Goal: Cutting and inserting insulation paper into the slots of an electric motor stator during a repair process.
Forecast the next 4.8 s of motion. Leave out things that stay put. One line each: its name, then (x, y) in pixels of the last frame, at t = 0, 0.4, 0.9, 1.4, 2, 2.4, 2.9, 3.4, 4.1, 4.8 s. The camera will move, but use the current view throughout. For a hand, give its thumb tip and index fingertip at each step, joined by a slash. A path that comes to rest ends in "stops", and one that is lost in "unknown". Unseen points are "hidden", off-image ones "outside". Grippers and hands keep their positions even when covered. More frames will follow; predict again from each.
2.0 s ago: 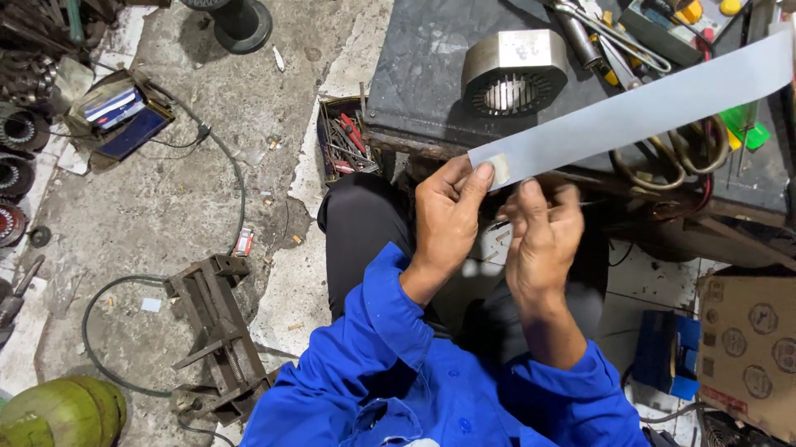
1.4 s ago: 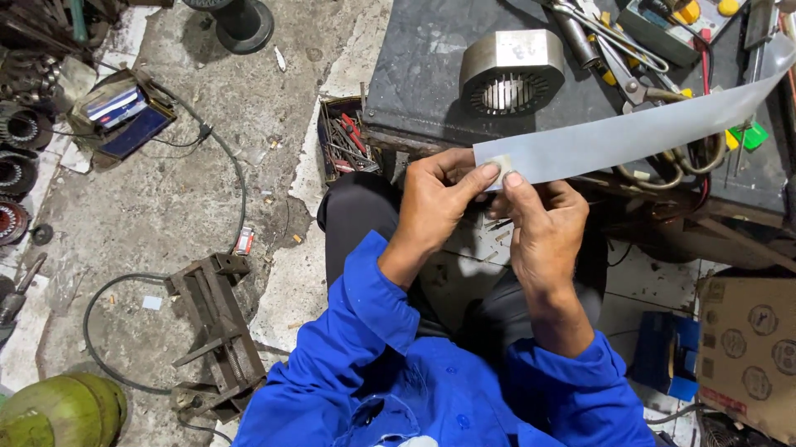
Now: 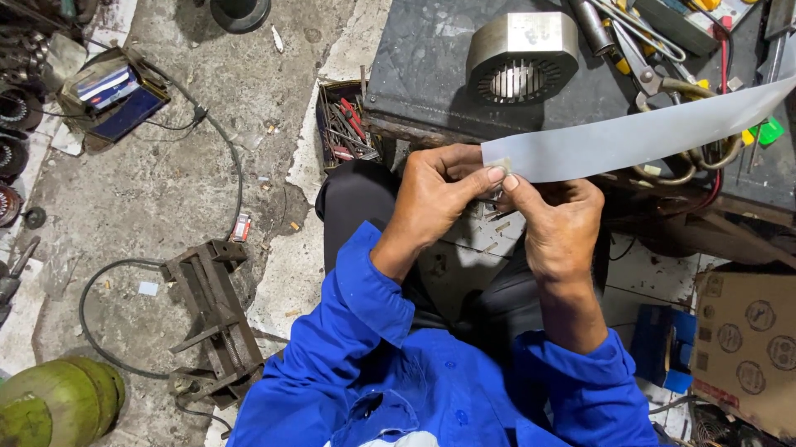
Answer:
long white insulation paper strip: (647, 134) (645, 136) (644, 134) (642, 133) (630, 107) (613, 100) (596, 103) (590, 93) (603, 92) (584, 113)
small yellowed paper template: (500, 169) (498, 170) (497, 170) (498, 169) (474, 158) (458, 159) (449, 158) (451, 156) (454, 152) (448, 163)
large brass-handled scissors: (662, 99) (662, 99) (662, 99) (662, 99) (662, 99) (661, 127) (687, 137) (693, 212) (686, 233) (522, 261)
left hand: (502, 171)/(499, 152) (502, 171)/(500, 153) (501, 170)/(498, 152) (501, 172)/(499, 152) (475, 159)/(476, 140) (458, 159)/(458, 140) (448, 159)/(451, 140) (448, 156)/(451, 138) (454, 153)/(455, 134) (449, 162)/(449, 148)
right hand: (503, 172)/(513, 175) (500, 177)/(508, 186) (501, 176)/(510, 182) (504, 176)/(512, 180) (682, 162)/(666, 167) (662, 156)/(690, 123) (692, 202)/(723, 162) (684, 262)/(700, 247) (679, 270)/(709, 237) (517, 283)/(506, 281)

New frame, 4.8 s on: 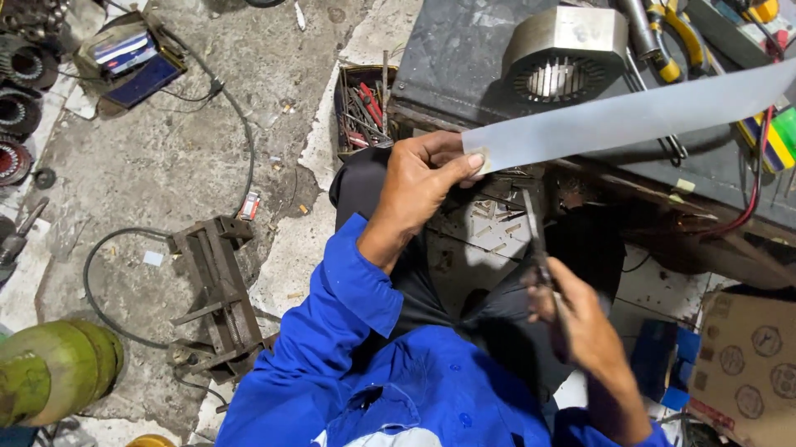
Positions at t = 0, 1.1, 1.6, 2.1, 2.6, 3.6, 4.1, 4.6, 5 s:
large brass-handled scissors: (545, 267) (508, 236) (506, 237) (508, 235) (502, 237) (548, 204) (560, 185) stops
left hand: (481, 159)/(481, 144) (484, 163)/(478, 143) (482, 162)/(478, 143) (486, 165)/(477, 140) (477, 156)/(470, 134) (491, 166)/(487, 139) stops
right hand: (536, 289)/(523, 286) (490, 240)/(502, 270) (488, 239)/(503, 264) (491, 243)/(501, 272) (479, 248)/(493, 254) (501, 184)/(504, 189) (496, 169)/(517, 177) stops

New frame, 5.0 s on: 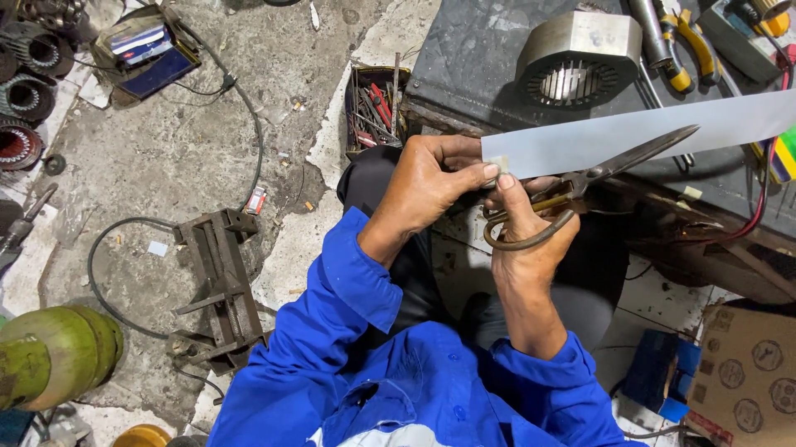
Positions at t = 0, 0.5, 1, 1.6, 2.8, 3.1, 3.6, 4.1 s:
large brass-handled scissors: (568, 187) (570, 190) (568, 188) (567, 187) (507, 234) (507, 234) (504, 236) (510, 230)
left hand: (502, 170)/(499, 147) (502, 168)/(499, 146) (502, 169)/(499, 148) (498, 169)/(497, 147) (489, 159)/(486, 136) (489, 159)/(487, 136) (491, 160)/(486, 138) (496, 168)/(493, 145)
right hand: (504, 172)/(526, 178) (507, 168)/(530, 176) (507, 173)/(527, 179) (502, 171)/(524, 179) (485, 237)/(493, 264) (483, 235)/(490, 262) (483, 237)/(495, 262) (480, 227)/(500, 255)

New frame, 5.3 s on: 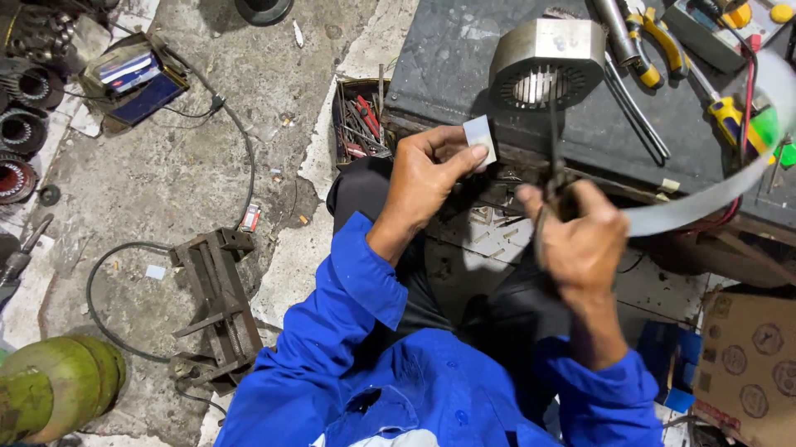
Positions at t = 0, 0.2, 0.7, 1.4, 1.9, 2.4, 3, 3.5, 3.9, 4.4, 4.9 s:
long white insulation paper strip: (740, 184) (733, 210) (522, 200) hidden hidden hidden hidden hidden hidden hidden hidden
small white insulation paper piece: (479, 137) (484, 130) (489, 122) (543, 162) (537, 173) (521, 186) (542, 186) (545, 180) (552, 173) (543, 185) (551, 198)
large brass-handled scissors: (553, 180) (613, 167) (703, 113) (688, 130) stops
left hand: (484, 149)/(477, 135) (489, 144)/(488, 127) (493, 136)/(484, 91) (544, 164)/(539, 159) (548, 172)/(541, 164) (535, 179)/(533, 155) (547, 177)/(551, 173) (546, 169)/(550, 165) (550, 167)/(554, 162) (552, 168)/(551, 169) (563, 178)/(563, 178)
right hand: (525, 191)/(554, 207) (574, 165)/(609, 191) (683, 137)/(724, 116) (549, 180)/(549, 172) (547, 196)/(546, 190) (571, 194)/(567, 175) (553, 194)/(546, 187) (546, 185)/(550, 177) (555, 175)/(555, 170) (556, 186)/(554, 179) (564, 190)/(560, 186)

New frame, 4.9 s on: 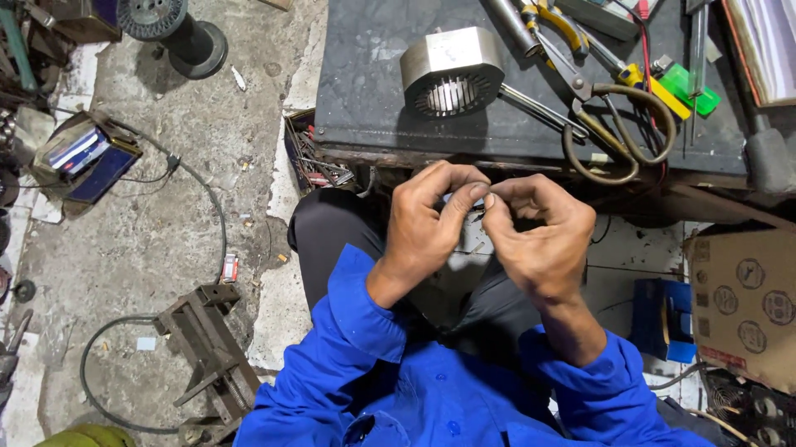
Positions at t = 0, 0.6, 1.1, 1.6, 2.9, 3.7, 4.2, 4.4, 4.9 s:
small white insulation paper piece: (480, 201) (481, 192) (437, 188) (423, 181) (416, 175) (466, 181) (480, 197) (466, 195) (466, 199)
large brass-handled scissors: (597, 106) (597, 106) (611, 66) outside (625, 11) stops
yellow and black needle-nose pliers: (547, 17) (547, 17) (547, 17) (547, 17) hidden (573, 197) (533, 196) (537, 201) (541, 206)
left hand: (483, 181)/(486, 181) (472, 187)/(469, 183) (430, 170)/(438, 173) (429, 178)/(428, 163) (423, 166)/(428, 161) (461, 168)/(469, 158) (478, 186)/(485, 178) (480, 197)/(482, 176) (486, 209)/(478, 172)
right hand: (492, 191)/(487, 187) (505, 189)/(498, 186) (583, 120)/(601, 78) (615, 48)/(616, 12) outside (544, 209)/(546, 185) (493, 201)/(493, 199) stops

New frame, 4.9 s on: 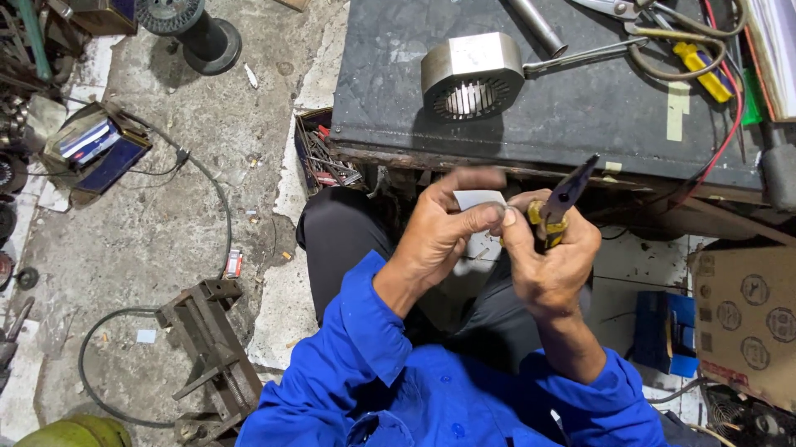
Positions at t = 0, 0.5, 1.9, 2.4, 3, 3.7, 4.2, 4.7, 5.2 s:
small white insulation paper piece: (480, 201) (475, 202) (450, 187) (459, 179) (455, 181) (452, 175) (454, 174) (441, 165) (483, 209)
yellow and black needle-nose pliers: (555, 211) (552, 209) (516, 207) (522, 205) (514, 209) (496, 206) (489, 207) (604, 99) (612, 114)
left hand: (501, 212)/(493, 175) (497, 207)/(503, 194) (471, 185)/(474, 182) (488, 185)/(490, 179) (481, 186)/(482, 191) (476, 176)/(473, 184) (480, 167)/(481, 183) (450, 161)/(472, 152) (477, 183)/(473, 221)
right hand: (506, 206)/(506, 205) (503, 208)/(503, 206) (536, 209)/(527, 196) (529, 209)/(527, 196) (523, 214)/(522, 203) (490, 218)/(495, 205) (475, 220)/(480, 212) (578, 120)/(617, 111) (500, 204)/(498, 204)

